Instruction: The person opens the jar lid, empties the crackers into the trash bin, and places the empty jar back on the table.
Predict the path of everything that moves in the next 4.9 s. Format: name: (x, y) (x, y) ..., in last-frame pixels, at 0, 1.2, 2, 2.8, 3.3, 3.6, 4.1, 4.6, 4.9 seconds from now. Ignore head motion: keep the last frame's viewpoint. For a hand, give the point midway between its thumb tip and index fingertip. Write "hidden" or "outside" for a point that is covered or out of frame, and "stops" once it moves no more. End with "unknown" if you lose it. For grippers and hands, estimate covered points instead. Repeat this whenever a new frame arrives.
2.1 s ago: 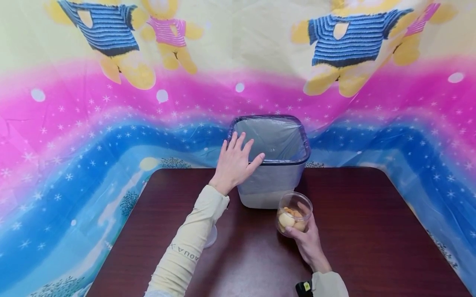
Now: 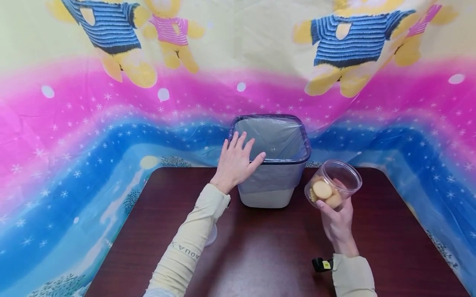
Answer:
clear plastic jar: (332, 186) (343, 154) (327, 144) (321, 139) (317, 137) (315, 136) (313, 135) (310, 133) (307, 134)
bunch of round crackers: (326, 192) (336, 163) (327, 154) (325, 146) (321, 144) (319, 143) (317, 141) (311, 141) (308, 141)
right hand: (329, 191) (339, 160) (331, 149) (329, 141) (325, 137) (324, 137) (321, 135) (318, 134) (316, 134)

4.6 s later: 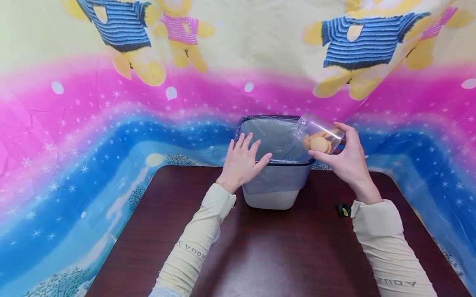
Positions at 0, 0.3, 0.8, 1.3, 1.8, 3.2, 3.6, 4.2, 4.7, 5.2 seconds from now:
clear plastic jar: (318, 135) (315, 136) (311, 136) (311, 137) (310, 138) (307, 142) stops
bunch of round crackers: (319, 143) (316, 143) (312, 143) (310, 144) (310, 146) (308, 147) (308, 147) (307, 147) (302, 149) (303, 150)
right hand: (326, 136) (325, 136) (323, 136) (323, 136) (321, 137) (317, 143) (314, 144) stops

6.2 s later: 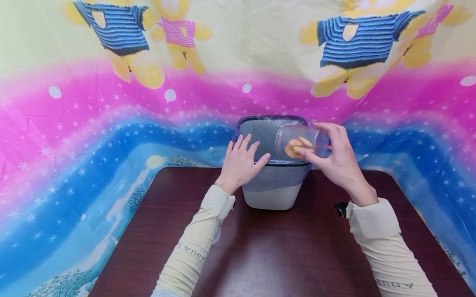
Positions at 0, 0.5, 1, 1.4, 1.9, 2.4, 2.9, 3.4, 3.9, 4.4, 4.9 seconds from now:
bunch of round crackers: (299, 148) (299, 147) (297, 147) (297, 147) (297, 147) (286, 149) hidden hidden hidden hidden hidden
right hand: (311, 139) (311, 141) (309, 145) (308, 148) stops

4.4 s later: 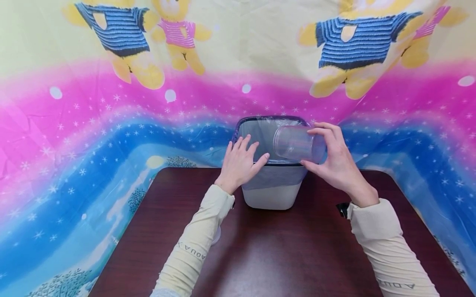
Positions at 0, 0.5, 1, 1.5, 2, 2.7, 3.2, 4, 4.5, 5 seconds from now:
clear plastic jar: (299, 144) (299, 143) (300, 142) (302, 140) (305, 140) (312, 140) (317, 141) (325, 144) (327, 146) (329, 147)
right hand: (309, 148) (311, 148) (314, 147) (316, 144) (318, 144) (322, 143) (323, 144) (334, 148) (337, 150) (339, 152)

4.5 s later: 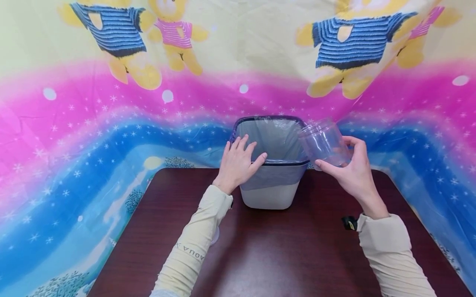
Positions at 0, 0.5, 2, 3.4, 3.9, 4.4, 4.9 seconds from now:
clear plastic jar: (324, 145) (327, 147) (329, 152) (324, 154) (320, 161) (316, 164) (310, 172)
right hand: (335, 150) (336, 152) (335, 156) (329, 159) (323, 163) (317, 168) (311, 175)

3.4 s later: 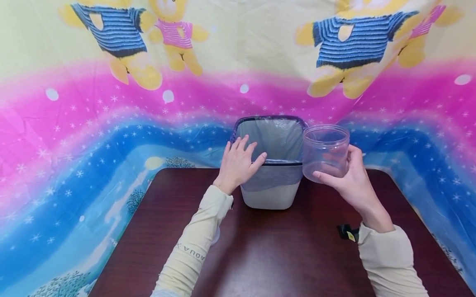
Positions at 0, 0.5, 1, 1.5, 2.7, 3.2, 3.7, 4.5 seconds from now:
clear plastic jar: (325, 154) (321, 160) (316, 164) (310, 171) (287, 188) (283, 195) (281, 199) (277, 204)
right hand: (330, 158) (324, 163) (318, 168) (312, 175) (289, 193) (284, 198) (282, 203) (279, 207)

